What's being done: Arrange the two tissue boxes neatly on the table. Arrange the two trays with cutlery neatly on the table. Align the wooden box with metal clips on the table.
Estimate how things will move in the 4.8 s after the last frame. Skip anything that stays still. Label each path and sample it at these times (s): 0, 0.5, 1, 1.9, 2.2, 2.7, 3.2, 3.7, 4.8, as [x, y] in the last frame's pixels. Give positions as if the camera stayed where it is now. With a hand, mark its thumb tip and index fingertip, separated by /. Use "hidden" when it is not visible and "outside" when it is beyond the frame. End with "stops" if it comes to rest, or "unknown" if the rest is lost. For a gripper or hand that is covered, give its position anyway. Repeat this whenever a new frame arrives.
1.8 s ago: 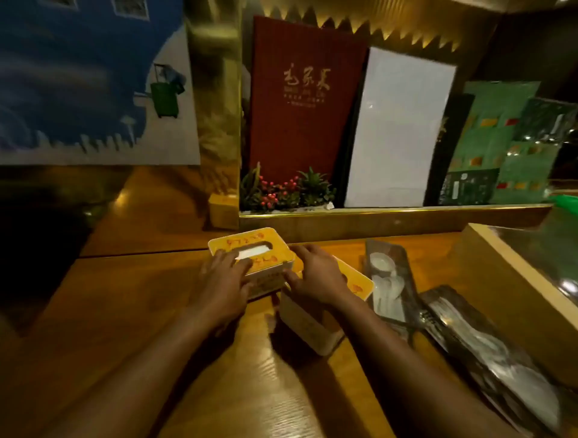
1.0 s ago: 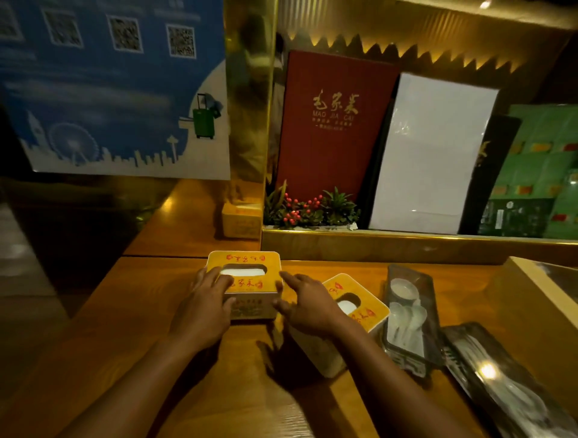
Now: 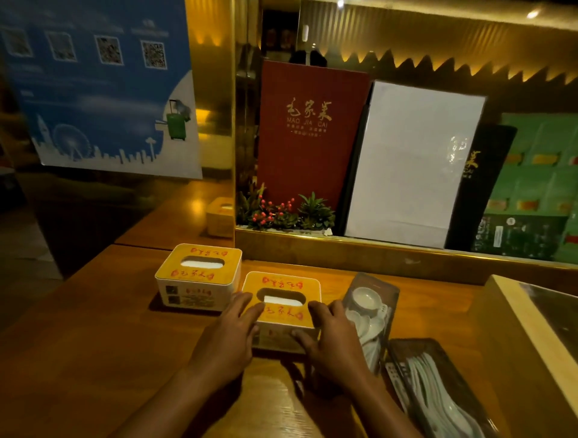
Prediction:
cutlery tray with spoons and small cup: [368, 318] [368, 318] [354, 328] [352, 347] stops
cutlery tray with white ladles: [437, 393] [437, 393] [437, 393] outside [452, 432] [422, 364] [419, 367] [407, 360] [407, 360]
wooden box with clear lid: [535, 352] [535, 352] [535, 352] [535, 352] [535, 352] [535, 352] [535, 352] [557, 383] [498, 352]
left hand: [258, 325]/[264, 297] [263, 327]/[264, 300] [331, 385]/[335, 347] outside/[395, 401] outside outside/[459, 412] outside/[458, 411] outside outside/[538, 360]
right hand: [291, 329]/[306, 303] [304, 335]/[316, 297] [342, 428]/[349, 365] outside outside outside/[462, 392] outside/[481, 413] outside outside

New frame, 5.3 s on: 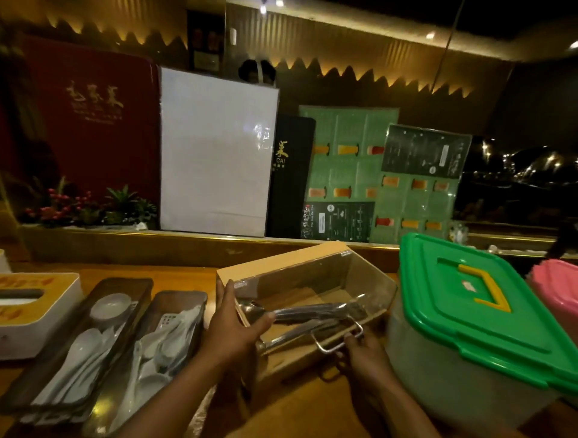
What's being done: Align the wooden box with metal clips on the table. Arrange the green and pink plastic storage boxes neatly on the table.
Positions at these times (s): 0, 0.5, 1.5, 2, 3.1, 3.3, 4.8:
wooden box with clear lid: [305, 305] [301, 299] [288, 287] stops
green-lidded plastic storage box: [479, 325] [479, 325] [463, 322] [457, 321] [480, 320] [474, 317] [474, 317]
pink-lidded plastic storage box: [558, 298] [558, 298] [558, 298] [558, 298] [558, 298] outside outside
left hand: [274, 314]/[232, 274] [246, 285]/[237, 269] [360, 305]/[349, 273] [498, 339]/[438, 311] [531, 327]/[485, 291] outside outside
right hand: [345, 337]/[341, 329] [331, 330]/[327, 333] [526, 345]/[540, 331] [552, 361]/[564, 335] outside outside outside

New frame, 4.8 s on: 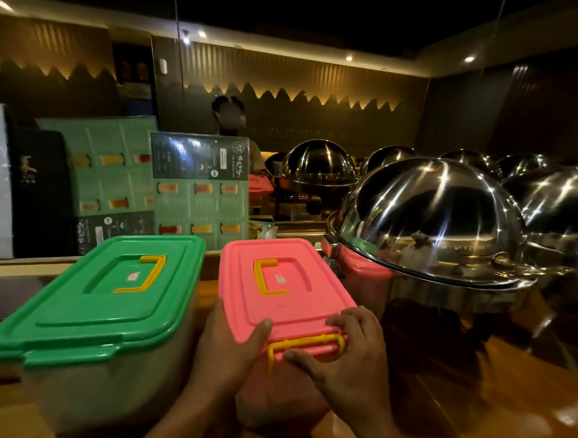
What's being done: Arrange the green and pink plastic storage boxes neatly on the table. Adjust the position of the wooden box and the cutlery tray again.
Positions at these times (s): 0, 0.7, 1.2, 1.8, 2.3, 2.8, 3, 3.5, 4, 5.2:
wooden box with clear lid: [23, 294] [23, 294] [23, 294] [23, 294] [23, 294] [23, 294] [23, 294] [23, 294] [23, 294] [10, 321]
green-lidded plastic storage box: [108, 321] [108, 321] [108, 321] [108, 321] [121, 319] [143, 311] [158, 304] [176, 295] [176, 296] [194, 293]
pink-lidded plastic storage box: [284, 312] [288, 291] [285, 282] [288, 281] [283, 280] stops
left hand: [269, 322]/[246, 295] [271, 287]/[251, 267] [268, 282]/[249, 265] [255, 284]/[239, 260] [25, 319]/[51, 278] [58, 348]/[78, 276] [81, 333]/[95, 269] [121, 315]/[115, 264] [115, 318]/[116, 262] outside
right hand: [286, 356]/[326, 325] [288, 310]/[323, 294] [286, 299]/[321, 287] [277, 307]/[292, 288] [75, 365]/[143, 313] [110, 350]/[177, 308] [135, 337]/[193, 298] [159, 324]/[208, 291] [154, 321]/[208, 294] [14, 334]/[51, 304]

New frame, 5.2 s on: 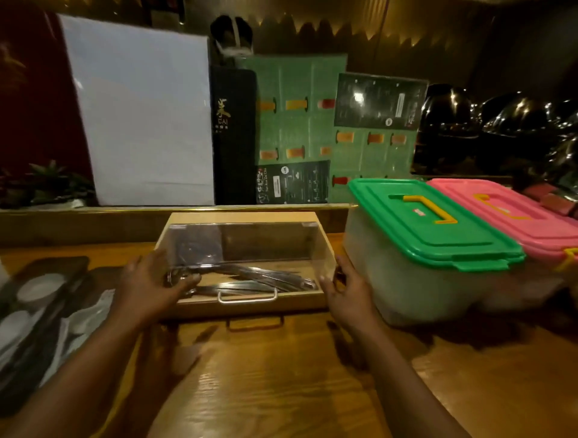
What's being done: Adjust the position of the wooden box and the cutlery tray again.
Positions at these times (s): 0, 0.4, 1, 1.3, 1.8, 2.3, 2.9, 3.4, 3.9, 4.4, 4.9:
cutlery tray with white ladles: [83, 325] [83, 325] [83, 325] [83, 325] [83, 325] [83, 325] [83, 325] [97, 332] [148, 317] [179, 306] [182, 302]
wooden box with clear lid: [244, 264] [247, 267] [279, 277] [283, 277] [288, 275] [296, 275] [304, 275] stops
left hand: [200, 278]/[167, 250] [198, 287]/[176, 256] [227, 299]/[211, 265] [233, 300]/[215, 265] [234, 298]/[218, 263] [235, 296]/[217, 264] [161, 314]/[156, 284] [52, 346]/[58, 312] [135, 330]/[137, 296] [164, 310]/[169, 282] [169, 304]/[172, 279]
right hand: [322, 276]/[335, 251] [327, 282]/[341, 257] [367, 295]/[379, 271] [371, 296]/[383, 269] [378, 288]/[387, 264] [389, 295]/[390, 266] [243, 351]/[241, 344] [54, 423]/[78, 358] [140, 382]/[161, 336] [159, 363]/[176, 320] [168, 356]/[183, 313]

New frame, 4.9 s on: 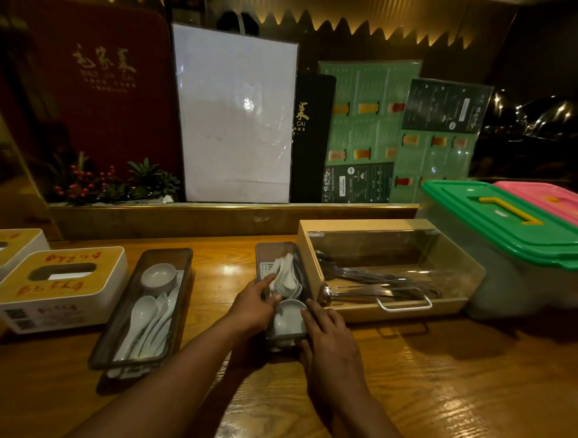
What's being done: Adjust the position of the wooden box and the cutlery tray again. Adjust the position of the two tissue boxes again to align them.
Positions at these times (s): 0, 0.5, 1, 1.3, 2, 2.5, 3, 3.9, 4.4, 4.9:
yellow-topped tissue box: [63, 287] [63, 287] [63, 287] [63, 287] [63, 287] [63, 287] [63, 287] [82, 284] [157, 274] [177, 268]
cutlery tray with spoons and small cup: [145, 312] [145, 312] [155, 307] [168, 304] [225, 297] [230, 295] [229, 294] [224, 291] stops
left hand: [278, 292]/[274, 270] [278, 291]/[268, 266] [146, 304]/[151, 284] [142, 324]/[134, 286] [203, 307]/[204, 273] [209, 307]/[211, 273] [207, 307]/[210, 272] [27, 312]/[13, 269] [104, 296]/[104, 256] [124, 287]/[127, 251]
right hand: [297, 338]/[303, 300] [293, 339]/[303, 302] [124, 385]/[154, 323] [171, 357]/[185, 319] [220, 341]/[236, 304] [228, 341]/[244, 305] [221, 341]/[245, 300] [71, 303]/[97, 278] [148, 287]/[170, 264] [174, 281]/[196, 258]

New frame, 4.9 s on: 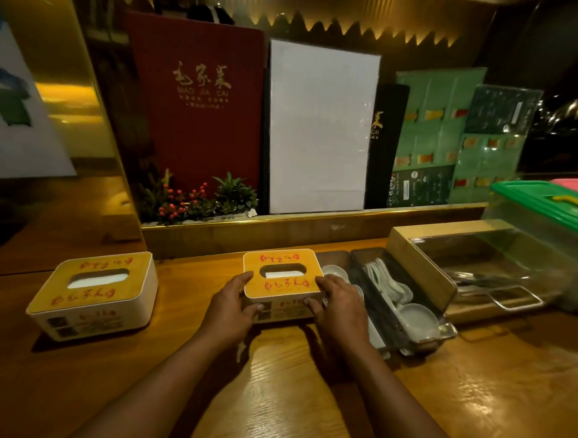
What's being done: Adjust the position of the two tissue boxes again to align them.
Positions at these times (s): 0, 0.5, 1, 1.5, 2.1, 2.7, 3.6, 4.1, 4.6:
yellow-topped tissue box: [95, 294] [95, 294] [95, 294] [102, 293] [191, 290] [205, 291] stops
yellow-topped tissue box: [283, 283] [283, 281] [295, 279] stops
left hand: [259, 307]/[251, 270] [263, 304]/[252, 264] [117, 288]/[112, 266] [65, 302]/[36, 270] [162, 317]/[148, 273] [178, 320]/[165, 274] [179, 318]/[166, 273] [173, 319]/[165, 274] [174, 320]/[165, 275]
right hand: [308, 297]/[319, 272] [308, 298]/[318, 273] [235, 291]/[239, 281] [111, 316]/[129, 279] [199, 310]/[214, 288] [219, 309]/[233, 286] [218, 303]/[229, 285] [224, 305]/[233, 284] [255, 305]/[265, 283]

